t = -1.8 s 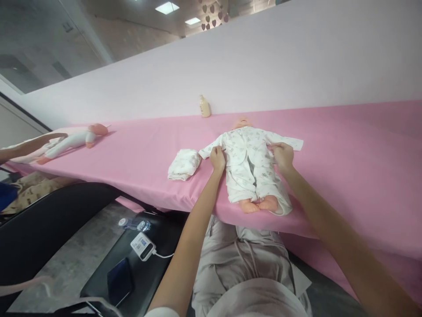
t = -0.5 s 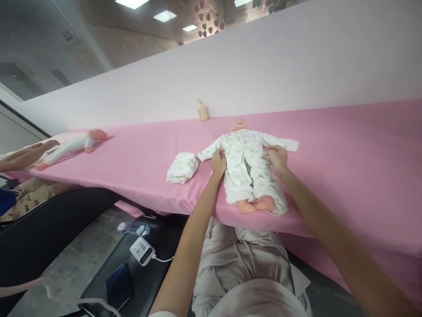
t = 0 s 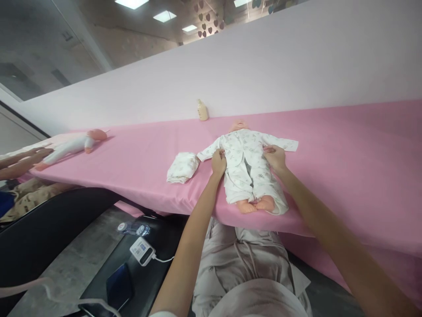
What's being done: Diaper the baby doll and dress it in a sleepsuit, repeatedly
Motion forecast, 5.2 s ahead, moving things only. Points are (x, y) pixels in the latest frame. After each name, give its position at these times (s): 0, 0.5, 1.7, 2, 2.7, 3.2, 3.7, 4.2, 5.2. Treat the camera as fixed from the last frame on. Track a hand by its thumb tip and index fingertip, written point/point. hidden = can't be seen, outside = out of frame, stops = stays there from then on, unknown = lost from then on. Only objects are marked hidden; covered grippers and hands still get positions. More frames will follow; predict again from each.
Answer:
left hand: (222, 154)/(225, 151) (222, 154)/(225, 151) (222, 154)/(225, 152) (226, 152)/(228, 146) (234, 147)/(238, 146) (238, 131)/(239, 132) (238, 132)/(237, 133) (239, 132)/(240, 130) (238, 140)/(238, 133)
right hand: (265, 156)/(264, 150) (267, 155)/(263, 150) (265, 154)/(270, 145) (265, 155)/(266, 145) (241, 134)/(238, 134) (242, 133)/(240, 134) (244, 133)/(241, 133) (246, 135)/(241, 137) (246, 141)/(243, 142)

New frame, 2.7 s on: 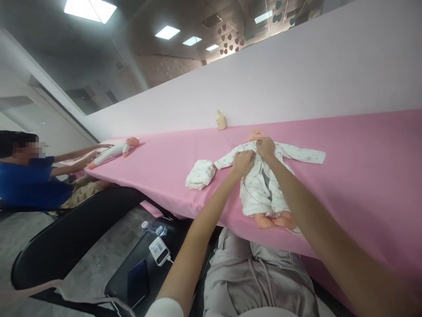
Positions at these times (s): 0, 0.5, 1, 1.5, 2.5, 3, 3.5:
left hand: (252, 158)/(256, 157) (256, 141)/(257, 142) (256, 143)/(255, 143) (257, 143)/(258, 141) (256, 150)/(255, 144) (257, 152)/(257, 147) (258, 156)/(259, 154)
right hand: (259, 144)/(256, 145) (261, 143)/(258, 144) (262, 144)/(259, 143) (264, 146)/(259, 147) (264, 152)/(262, 153) (262, 153)/(259, 155) (265, 162)/(261, 159)

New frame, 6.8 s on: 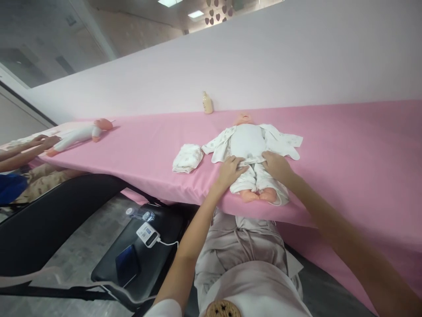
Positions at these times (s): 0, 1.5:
white printed baby pants: (255, 176) (261, 198)
left hand: (249, 167)/(245, 160) (256, 203)/(250, 200)
right hand: (265, 161)/(261, 161) (278, 205)/(279, 204)

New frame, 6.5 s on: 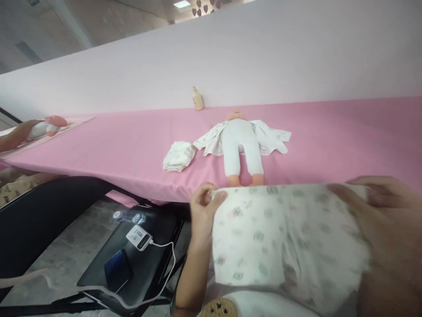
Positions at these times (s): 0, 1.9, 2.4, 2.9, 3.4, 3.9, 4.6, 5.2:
white printed baby pants: (287, 242) (336, 274) (321, 212) (266, 242) (222, 226) (176, 119) (189, 135) (189, 135)
left hand: (226, 200)/(215, 201) (275, 272)/(279, 259) (267, 270)/(266, 261) (248, 223)/(270, 223) (189, 215)/(206, 203) (178, 217)/(185, 203) (206, 169)/(205, 169) (216, 134)/(212, 134)

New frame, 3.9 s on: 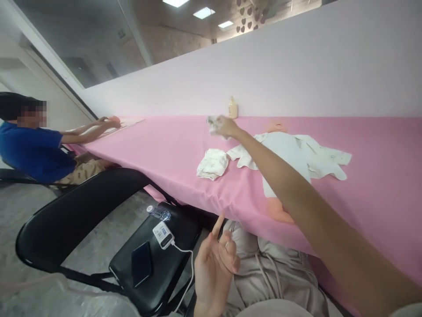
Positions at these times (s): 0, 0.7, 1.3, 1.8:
white printed baby pants: (216, 126) (224, 142) stops
left hand: (215, 232)/(221, 216) (249, 184)/(247, 183) (253, 144)/(247, 142) (249, 151)/(244, 145)
right hand: (222, 132)/(218, 122) (272, 142)/(269, 139) (265, 145)/(264, 140) (253, 152)/(259, 141)

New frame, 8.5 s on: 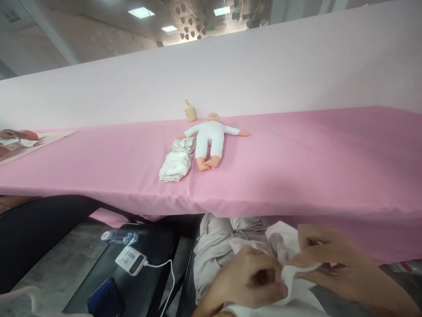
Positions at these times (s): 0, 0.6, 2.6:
white printed long-sleeved baby top: (284, 277) (259, 280) (287, 253)
left hand: (287, 297)/(275, 290) (241, 260)/(235, 255) (260, 230)/(250, 233)
right hand: (293, 265)/(294, 269) (273, 268)/(284, 269) (325, 220)/(316, 227)

